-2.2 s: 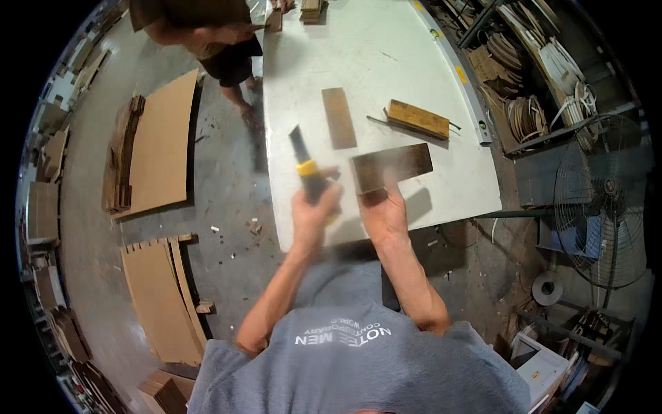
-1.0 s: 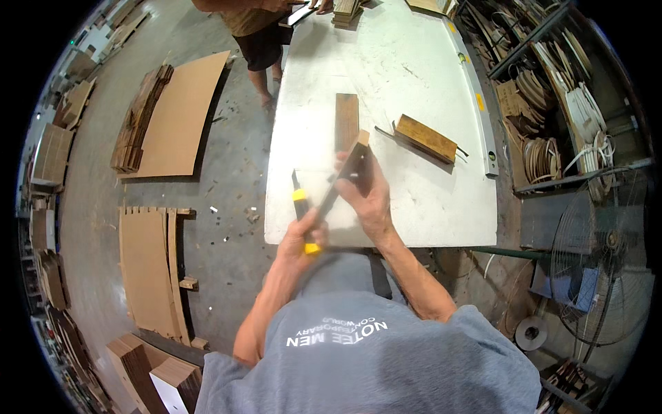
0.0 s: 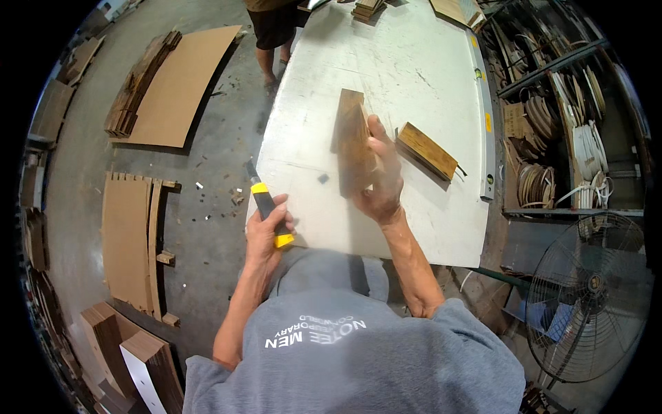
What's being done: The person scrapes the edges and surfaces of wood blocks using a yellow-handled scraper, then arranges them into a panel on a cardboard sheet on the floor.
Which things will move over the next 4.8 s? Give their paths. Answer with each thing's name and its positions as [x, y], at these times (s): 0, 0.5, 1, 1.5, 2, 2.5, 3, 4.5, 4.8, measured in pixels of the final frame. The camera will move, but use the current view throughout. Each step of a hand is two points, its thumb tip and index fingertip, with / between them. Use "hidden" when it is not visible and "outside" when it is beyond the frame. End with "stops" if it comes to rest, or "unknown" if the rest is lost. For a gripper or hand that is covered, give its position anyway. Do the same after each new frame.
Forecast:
yellow and black utility knife: [268, 208] [261, 211] [262, 217] [276, 216] [264, 236] [269, 216] [236, 226] [233, 228] [234, 222]
dark brown wood block: [356, 151] [390, 149] [433, 103] [411, 109] [423, 92] [419, 103] stops
golden brown wood block: [427, 149] [427, 149] [427, 149] [427, 149] [427, 149] [426, 147] [278, 198] stops
left hand: [285, 206]/[284, 198] [277, 210]/[277, 202] [281, 217]/[278, 208] [294, 223]/[290, 212] [285, 238]/[281, 227] [288, 222]/[286, 212] [232, 229]/[237, 211] [227, 237]/[238, 231] [228, 230]/[241, 228]
right hand: [348, 168]/[370, 136] [405, 131]/[375, 115] [422, 94]/[430, 83] [409, 104]/[406, 89] [416, 87]/[421, 70] [422, 157]/[428, 128] [278, 210]/[270, 177] [270, 209]/[256, 179] [271, 209]/[259, 179]

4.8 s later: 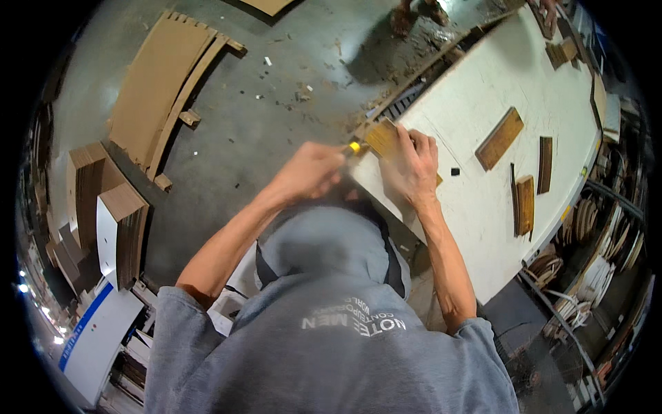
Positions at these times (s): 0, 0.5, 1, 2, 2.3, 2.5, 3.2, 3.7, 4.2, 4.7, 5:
yellow and black utility knife: [349, 152] [350, 146] [349, 150] [368, 146] [372, 147] [380, 167] [357, 158] [346, 158] [368, 165] [398, 176] [379, 169]
golden brown wood block: [398, 151] [402, 143] [398, 141] [436, 138] [425, 153] [433, 163] [499, 142] stops
wood block with edge strip: [525, 204] [525, 204] [525, 204] [525, 204] [525, 204] [525, 204] [525, 204] [524, 198] [545, 226] [504, 191] [420, 180]
left hand: [340, 159]/[348, 160] [345, 156]/[340, 172] [345, 154]/[338, 163] [400, 179]/[394, 140] [401, 172]/[393, 149] [406, 192]/[395, 176] [379, 174]/[374, 164] [369, 169]/[365, 160] [387, 178]/[383, 170] [414, 198]/[413, 171] [406, 192]/[399, 169]
right hand: [389, 160]/[401, 125] [391, 156]/[400, 123] [390, 155]/[398, 120] [464, 158]/[456, 136] [454, 167]/[449, 146] [459, 159]/[455, 144] [524, 140]/[512, 133] [524, 177]/[539, 166] [560, 233]/[556, 215] [539, 218]/[519, 192] [439, 188]/[413, 180]

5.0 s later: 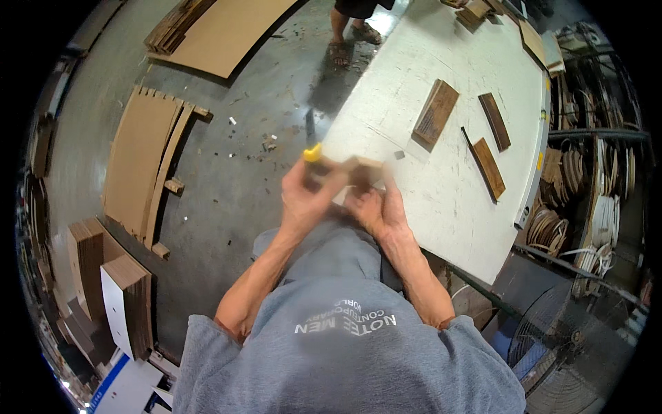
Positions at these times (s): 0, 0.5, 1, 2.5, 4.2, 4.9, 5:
yellow and black utility knife: [312, 166] [282, 158] [273, 170] [250, 182] [284, 194] [294, 198] [289, 199]
wood block with edge strip: [362, 171] [322, 156] [323, 166] [341, 154] [499, 121] stops
wood block with edge strip: [488, 168] [488, 168] [488, 168] [488, 168] [481, 183] [377, 172] [375, 170]
left hand: [341, 178]/[331, 162] [294, 150]/[303, 149] [279, 162]/[288, 171] [256, 173]/[260, 183] [287, 180]/[288, 185] [301, 183]/[303, 180] [294, 183]/[297, 181]
right hand: [383, 172]/[360, 175] [325, 171]/[329, 135] [314, 174]/[316, 140] [342, 135]/[346, 121] [475, 194]/[484, 180] [370, 190]/[380, 154] [364, 187]/[375, 150]

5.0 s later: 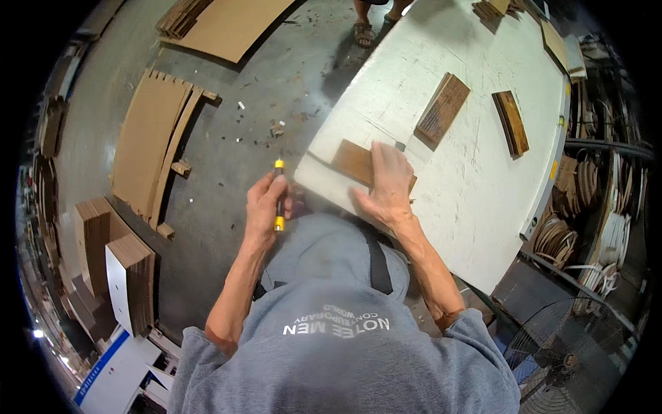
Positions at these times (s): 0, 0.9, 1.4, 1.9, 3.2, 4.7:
yellow and black utility knife: [279, 193] [258, 185] [260, 182] [272, 201] [251, 158] [269, 164]
wood block with edge strip: [370, 168] [330, 156] [328, 159] [324, 159] [299, 155] [361, 151]
left hand: [285, 177]/[290, 175] [274, 181]/[279, 196] [278, 182]/[278, 199] [285, 195]/[285, 201] [277, 147]/[282, 156] [276, 164]/[282, 164]
right hand: [359, 184]/[373, 146] [326, 166]/[326, 134] [322, 169]/[322, 134] [317, 168]/[320, 135] [304, 175]/[314, 131] [344, 164]/[367, 132]

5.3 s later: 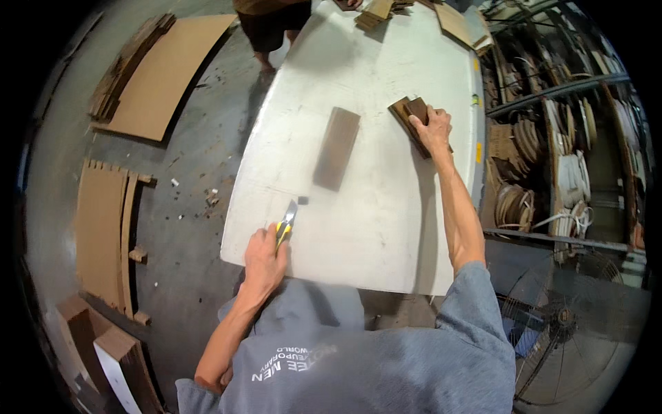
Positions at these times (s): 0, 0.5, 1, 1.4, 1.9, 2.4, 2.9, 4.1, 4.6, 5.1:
yellow and black utility knife: [284, 226] [279, 231] [275, 237] [271, 242] [271, 242] [271, 242] [271, 242] [271, 242] [271, 242] hidden
thin stack of brown wood blocks: [336, 149] [330, 139] [358, 161] [222, 207] [85, 220] [79, 158] [71, 122] [72, 95] [72, 106] [95, 108]
left hand: [285, 246]/[275, 225] [338, 155]/[317, 147] [344, 192]/[335, 178] [210, 245]/[199, 219] [83, 247]/[78, 237] [77, 169]/[72, 168] [65, 131]/[70, 132] [65, 105]/[68, 105] [66, 111]/[69, 112] [71, 149]/[74, 147]
right hand: [411, 118]/[427, 107] [339, 147]/[344, 137] [404, 141]/[380, 126] [266, 133]/[249, 142] [94, 171]/[96, 170] [90, 126]/[92, 132] [77, 111]/[81, 111] [73, 93]/[78, 95] [77, 102]/[81, 102] [95, 108]/[100, 108]

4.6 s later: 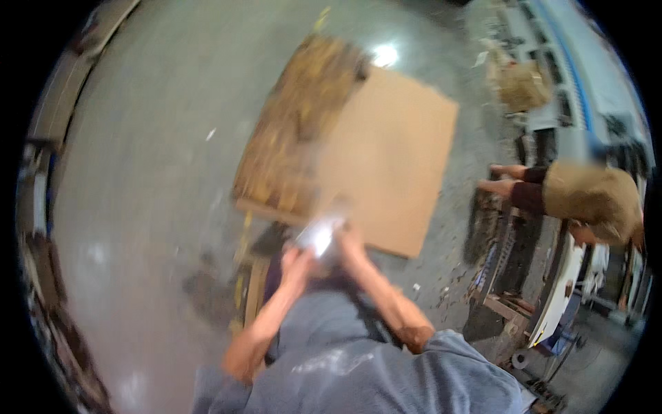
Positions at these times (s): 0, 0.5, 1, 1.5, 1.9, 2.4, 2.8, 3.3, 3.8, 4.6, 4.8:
thin stack of brown wood blocks: [321, 236] [306, 202] [306, 193] [305, 193] [303, 192] [307, 199] [314, 201] [321, 203] [316, 199] [313, 187] [313, 187]
left hand: [311, 249]/[312, 246] [284, 279]/[280, 270] [284, 279]/[281, 275] [281, 250]/[277, 247] [288, 213]/[288, 212] [285, 214]/[287, 215] [301, 224]/[299, 224] [320, 219]/[320, 220] [318, 215]/[319, 217] [298, 117]/[299, 122] [302, 115]/[303, 119]
right hand: [334, 228]/[335, 223] [310, 204]/[313, 201] [309, 193]/[316, 187] [308, 193]/[314, 188] [302, 193]/[310, 192] [311, 200]/[313, 203] [317, 203]/[322, 203] [336, 179]/[332, 186] [323, 175]/[325, 182] [309, 116]/[318, 118] [303, 116]/[314, 122]

